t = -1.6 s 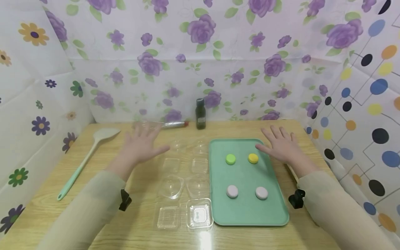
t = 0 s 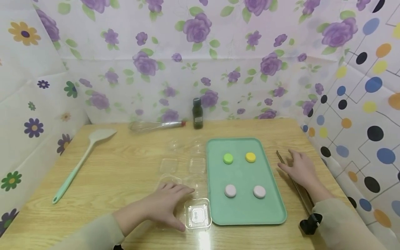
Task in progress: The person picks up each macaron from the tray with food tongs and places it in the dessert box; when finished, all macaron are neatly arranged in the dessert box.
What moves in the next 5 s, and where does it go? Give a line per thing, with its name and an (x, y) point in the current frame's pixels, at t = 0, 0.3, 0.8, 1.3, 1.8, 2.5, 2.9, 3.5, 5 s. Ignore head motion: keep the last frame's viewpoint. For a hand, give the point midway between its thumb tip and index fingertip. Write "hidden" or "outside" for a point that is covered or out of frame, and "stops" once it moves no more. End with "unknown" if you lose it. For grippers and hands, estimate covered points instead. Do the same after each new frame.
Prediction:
metal food tongs: (301, 185) (301, 184) (300, 182) (298, 182) (304, 192) (290, 191) (272, 192) (249, 200) (241, 203)
pale pink macaron: (259, 192) (259, 192) (259, 192) (259, 192) (259, 192) (246, 191) (229, 197) (207, 206) (198, 215)
right hand: (279, 155) (283, 160) (280, 160) (265, 176) (267, 190) (255, 191) (239, 196) (217, 206) (211, 210)

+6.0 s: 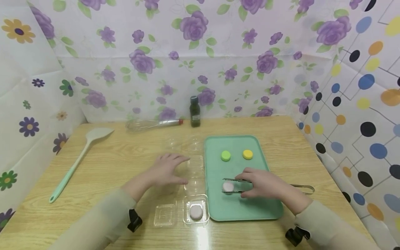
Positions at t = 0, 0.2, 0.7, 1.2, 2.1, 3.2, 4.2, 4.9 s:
metal food tongs: (269, 187) (269, 188) (268, 187) (259, 175) (230, 160) (233, 161) (273, 160) (287, 165)
pale pink macaron: (228, 187) (228, 187) (228, 186) (220, 172) (196, 158) stops
left hand: (187, 168) (188, 160) (188, 155) (188, 156) (188, 156) (187, 155) (162, 156) (163, 158)
right hand: (235, 187) (236, 187) (234, 187) (227, 174) (203, 159) (207, 160) (240, 156) (254, 158)

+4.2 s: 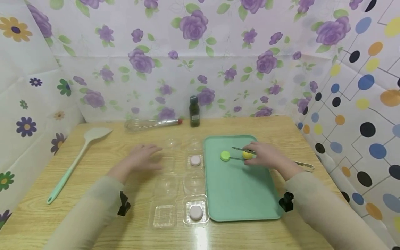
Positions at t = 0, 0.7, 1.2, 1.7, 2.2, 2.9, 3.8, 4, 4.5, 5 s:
metal food tongs: (273, 160) (287, 165) (269, 158) (234, 154) (212, 154) (203, 157) (207, 158) (222, 158) (252, 160) (259, 161)
yellow macaron: (247, 155) (247, 154) (230, 148) (196, 148) (175, 153) (168, 159) (166, 162) stops
right hand: (240, 156) (253, 158) (237, 152) (204, 152) (185, 155) (177, 159) (182, 158) (193, 158) (220, 158) (227, 157)

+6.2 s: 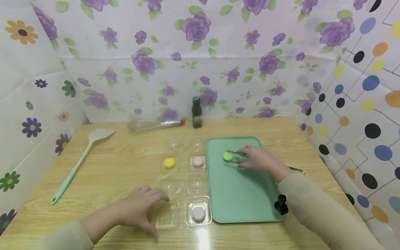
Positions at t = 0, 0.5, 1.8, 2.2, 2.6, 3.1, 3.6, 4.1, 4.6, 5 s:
metal food tongs: (266, 164) (264, 163) (237, 170) (222, 184) (211, 193) (208, 195) (208, 195) (213, 192) (232, 181) (260, 172)
green macaron: (228, 156) (227, 154) (195, 170) (180, 193) (171, 206) (169, 210) stops
left hand: (163, 214) (161, 214) (163, 210) (163, 209) (163, 209) (163, 209) (163, 209) (164, 209) (163, 208) (171, 194)
right hand: (234, 158) (233, 156) (205, 170) (192, 190) (183, 202) (180, 206) (180, 207) (184, 199) (202, 184) (230, 167)

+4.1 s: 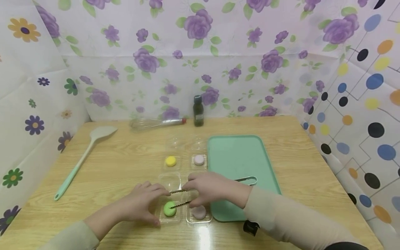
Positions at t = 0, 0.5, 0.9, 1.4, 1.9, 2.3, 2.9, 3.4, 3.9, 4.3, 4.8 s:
metal food tongs: (214, 190) (233, 180) (262, 171) (294, 166) (297, 173) (298, 176) stops
left hand: (165, 207) (165, 206) (172, 192) (183, 180) (183, 179) (185, 178) (187, 178) (188, 177) (188, 177) (189, 171) (190, 170)
right hand: (185, 197) (203, 182) (231, 166) (264, 151) (273, 152) (272, 154) (225, 168) (207, 177) (205, 177) (205, 171) (205, 165)

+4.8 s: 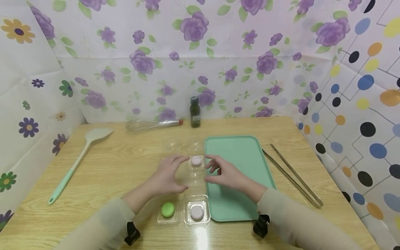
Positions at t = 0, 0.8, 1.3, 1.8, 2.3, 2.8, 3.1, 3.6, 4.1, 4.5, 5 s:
left hand: (187, 171) (189, 175) (189, 176) (189, 189) (187, 201) (187, 207) (188, 207) (189, 202) (189, 203) (189, 202) (182, 192)
right hand: (202, 165) (200, 170) (201, 174) (202, 188) (202, 200) (202, 207) (202, 207) (202, 203) (202, 202) (202, 203) (195, 188)

